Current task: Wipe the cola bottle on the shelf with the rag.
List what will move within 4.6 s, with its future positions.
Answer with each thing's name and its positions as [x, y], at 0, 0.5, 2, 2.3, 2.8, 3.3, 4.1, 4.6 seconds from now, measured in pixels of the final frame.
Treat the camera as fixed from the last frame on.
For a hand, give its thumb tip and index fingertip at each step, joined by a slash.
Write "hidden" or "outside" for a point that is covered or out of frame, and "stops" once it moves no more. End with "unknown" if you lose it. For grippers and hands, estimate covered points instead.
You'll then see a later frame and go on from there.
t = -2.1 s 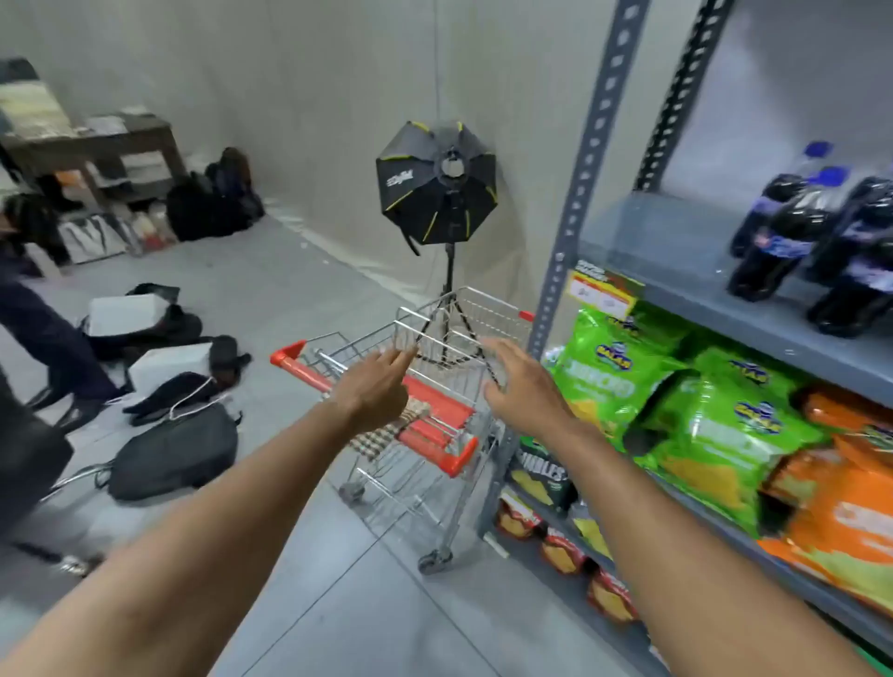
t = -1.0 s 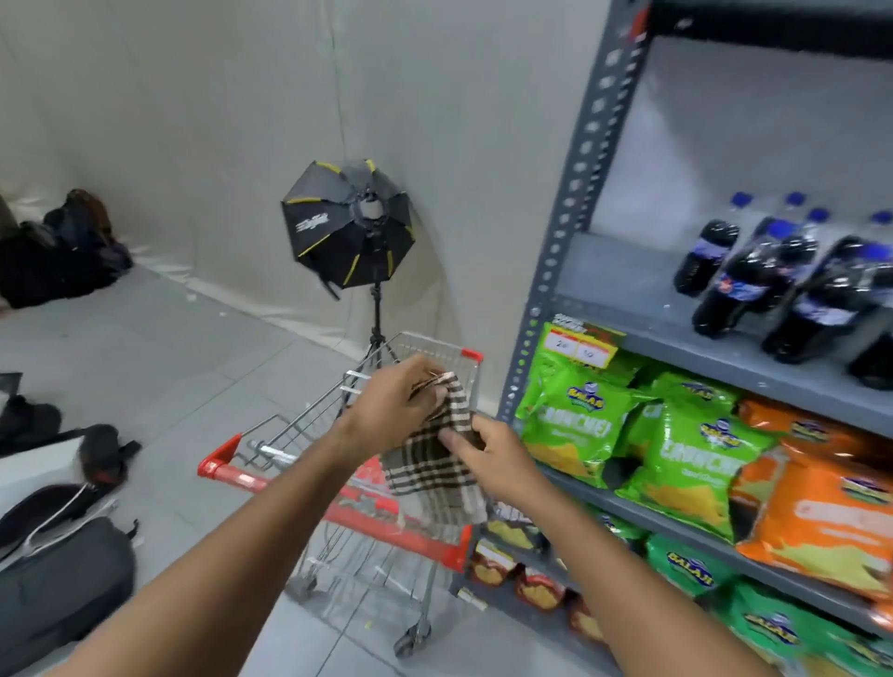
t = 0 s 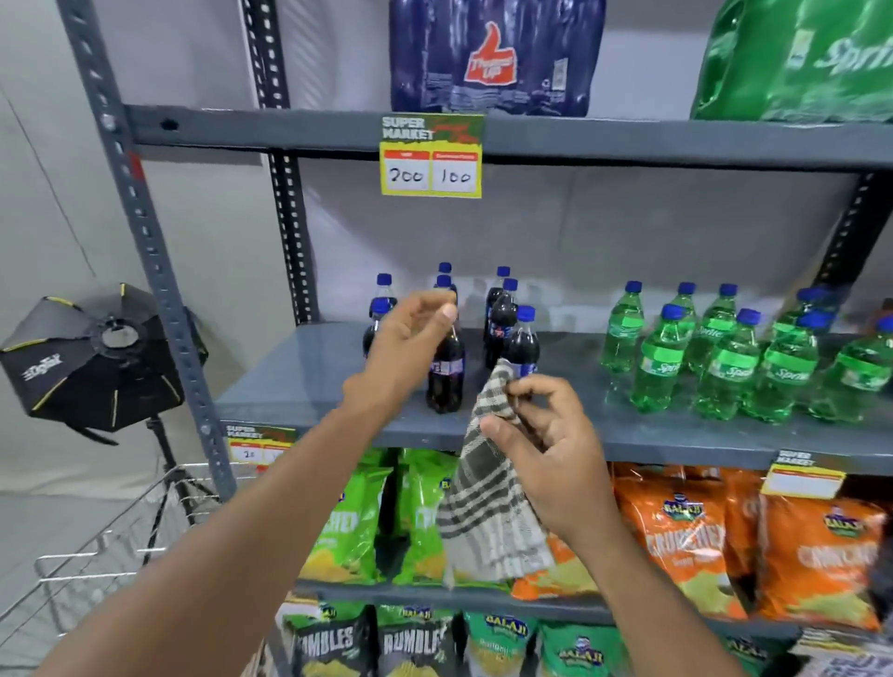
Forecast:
checkered rag: [486, 496] [487, 389] [466, 411] [462, 409] [468, 405] [468, 399] [458, 394] [459, 394]
left hand: [450, 311]/[456, 302] [469, 302]/[454, 291] [455, 278]/[487, 289] [458, 286]/[488, 301] [455, 290]/[481, 301] [451, 282]/[477, 291] [444, 271]/[471, 278] [453, 273]/[482, 282]
right hand: [483, 422]/[505, 390] [483, 382]/[478, 361] [480, 343]/[465, 325] [470, 340]/[452, 326] [471, 336]/[451, 321] [474, 328]/[453, 312] [457, 338]/[434, 323] [461, 324]/[444, 317]

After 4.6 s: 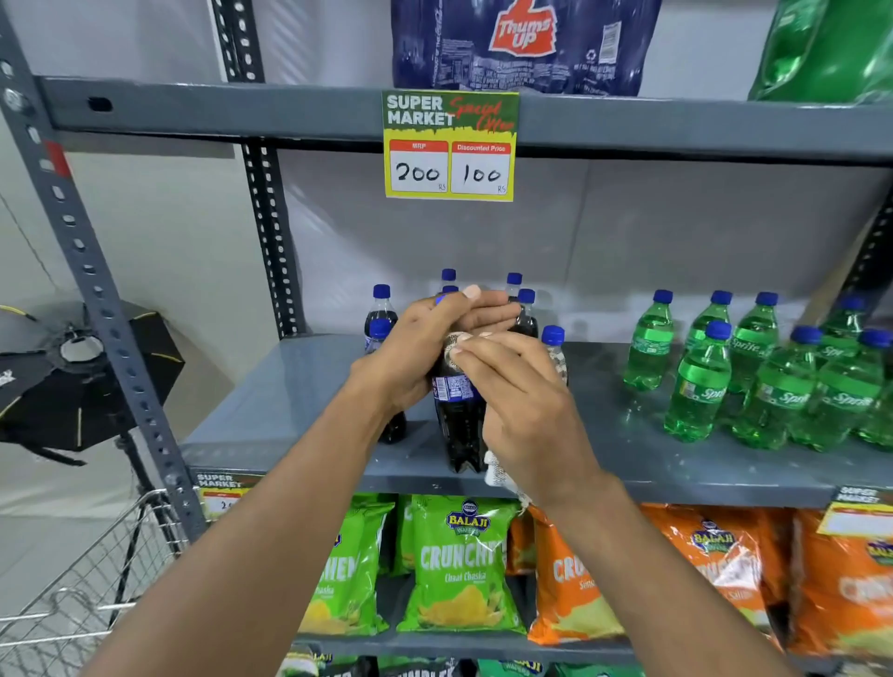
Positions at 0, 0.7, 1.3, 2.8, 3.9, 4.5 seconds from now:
checkered rag: [498, 461] [502, 493] [490, 521] [532, 442] [561, 536] [609, 541]
small cola bottle with blue cap: [456, 398] [447, 393] [434, 384] [458, 368] [459, 384] [475, 358]
left hand: [474, 293]/[507, 303] [455, 293]/[490, 300] [440, 292]/[474, 292] [468, 277]/[495, 286] [477, 323]/[489, 327] [514, 313]/[496, 273]
right hand: [491, 361]/[466, 349] [496, 420]/[455, 400] [491, 428]/[473, 399] [472, 447]/[443, 414] [574, 465]/[554, 425] [621, 473]/[603, 434]

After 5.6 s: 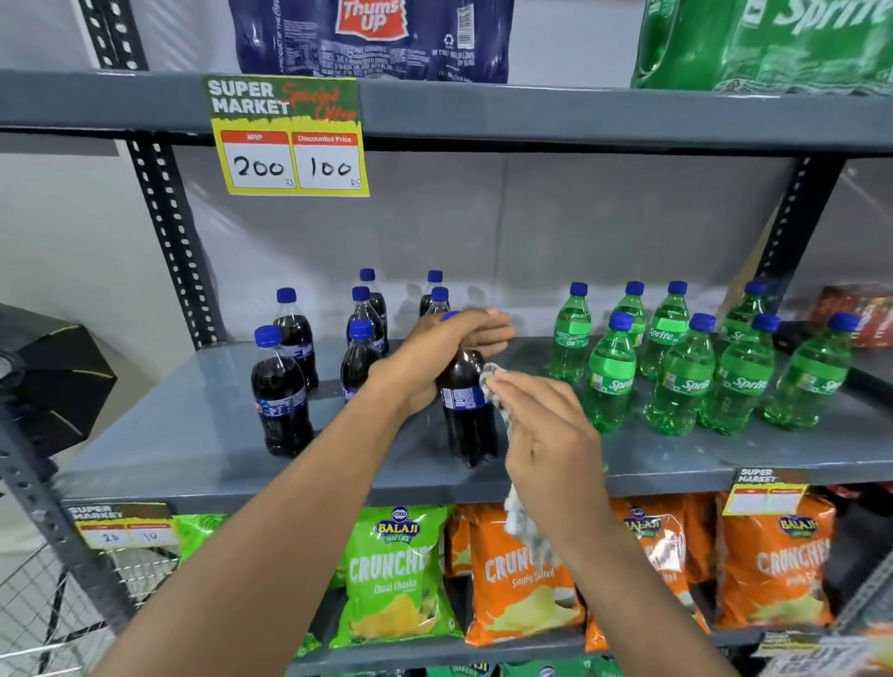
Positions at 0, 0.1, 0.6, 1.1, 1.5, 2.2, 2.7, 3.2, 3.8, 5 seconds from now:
checkered rag: [519, 496] [508, 488] [497, 481] [493, 504] [495, 534] [489, 564] [491, 570] [506, 578] [532, 571] [605, 567]
small cola bottle with blue cap: [466, 398] [470, 400] [463, 407] [459, 425] [451, 421] [444, 437] [445, 439] [459, 445] [477, 423] [467, 387]
left hand: [494, 316]/[506, 325] [499, 313]/[516, 322] [504, 310]/[531, 329] [501, 322]/[538, 341] [480, 314]/[523, 323] [467, 343]/[519, 330] [464, 343]/[523, 335] [476, 350]/[540, 339] [487, 335]/[544, 321] [491, 322]/[485, 290]
right hand: [522, 402]/[494, 374] [504, 387]/[480, 361] [492, 378]/[473, 359] [485, 395]/[462, 368] [492, 402]/[465, 376] [500, 414]/[466, 377] [490, 416]/[463, 383] [526, 422]/[489, 385] [541, 426]/[517, 391] [625, 470]/[606, 439]

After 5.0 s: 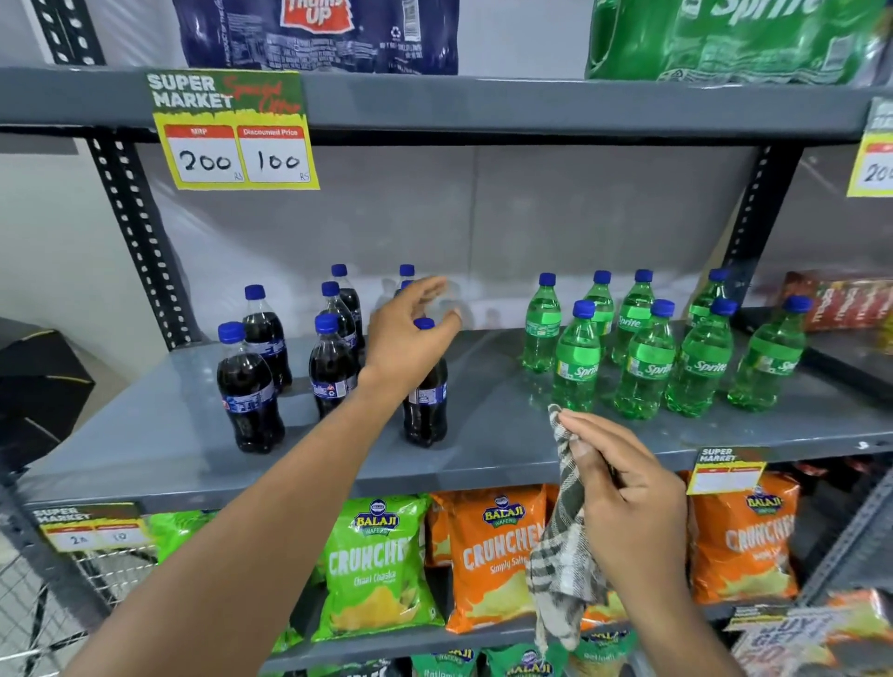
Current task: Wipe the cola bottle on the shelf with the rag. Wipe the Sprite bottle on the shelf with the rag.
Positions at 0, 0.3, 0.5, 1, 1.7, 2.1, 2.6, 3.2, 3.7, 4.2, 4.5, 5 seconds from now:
checkered rag: [561, 544] [594, 547] [640, 561] [694, 554] [608, 498] [690, 432] [684, 446] [610, 546] [608, 575] [620, 602] [586, 588] [545, 607]
small green Sprite bottle: [576, 360] [576, 360] [576, 360] [587, 364] [585, 386] [575, 372] [561, 392] [561, 398] [565, 396] [563, 396] [582, 382] [591, 389]
left hand: [455, 312]/[449, 281] [580, 307]/[566, 255] [612, 311]/[579, 272] [615, 324]/[629, 317] [610, 318]/[665, 304] [602, 313]/[660, 288] [578, 321]/[645, 295] [573, 309]/[642, 289] [577, 308]/[649, 287] [568, 311]/[638, 289] [577, 296]/[639, 272] [584, 308]/[633, 283]
right hand: [582, 451]/[562, 422] [611, 456]/[592, 426] [658, 477]/[645, 444] [701, 503]/[689, 464] [617, 388]/[589, 347] [596, 410]/[557, 372] [587, 409]/[558, 377] [629, 407]/[594, 366] [626, 435]/[590, 395] [633, 477]/[599, 435] [650, 467]/[670, 433] [598, 492]/[601, 462]

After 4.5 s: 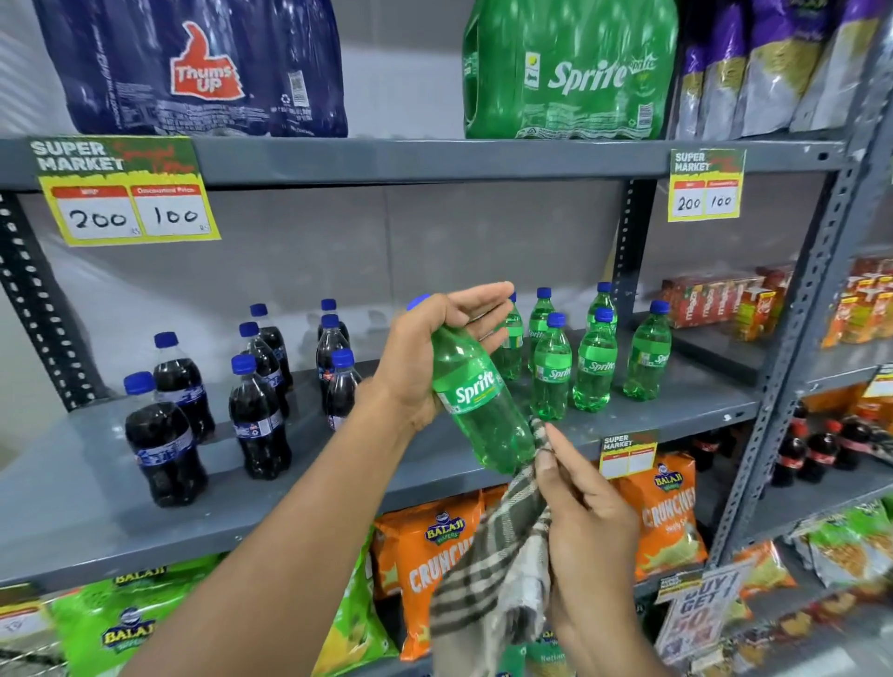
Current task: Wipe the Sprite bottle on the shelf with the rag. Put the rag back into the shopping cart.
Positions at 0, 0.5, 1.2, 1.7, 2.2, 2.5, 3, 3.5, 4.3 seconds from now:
checkered rag: [495, 572] [467, 600] [530, 538] [635, 484] [633, 497] [607, 501] [301, 658] outside outside
small green Sprite bottle: [474, 391] [485, 396] [472, 410] [473, 393] [480, 390] [478, 384] [478, 384] hidden hidden
left hand: [464, 318]/[511, 293] [472, 327]/[511, 303] [469, 347]/[509, 333] [492, 341]/[499, 342] [497, 336]/[494, 315] [542, 362]/[543, 316] [324, 547]/[336, 515] outside outside
right hand: [541, 457]/[550, 425] [505, 487]/[506, 460] [540, 469]/[541, 436] [630, 420]/[633, 393] [628, 438]/[617, 418] [598, 447]/[592, 436] [334, 561]/[329, 527] outside outside

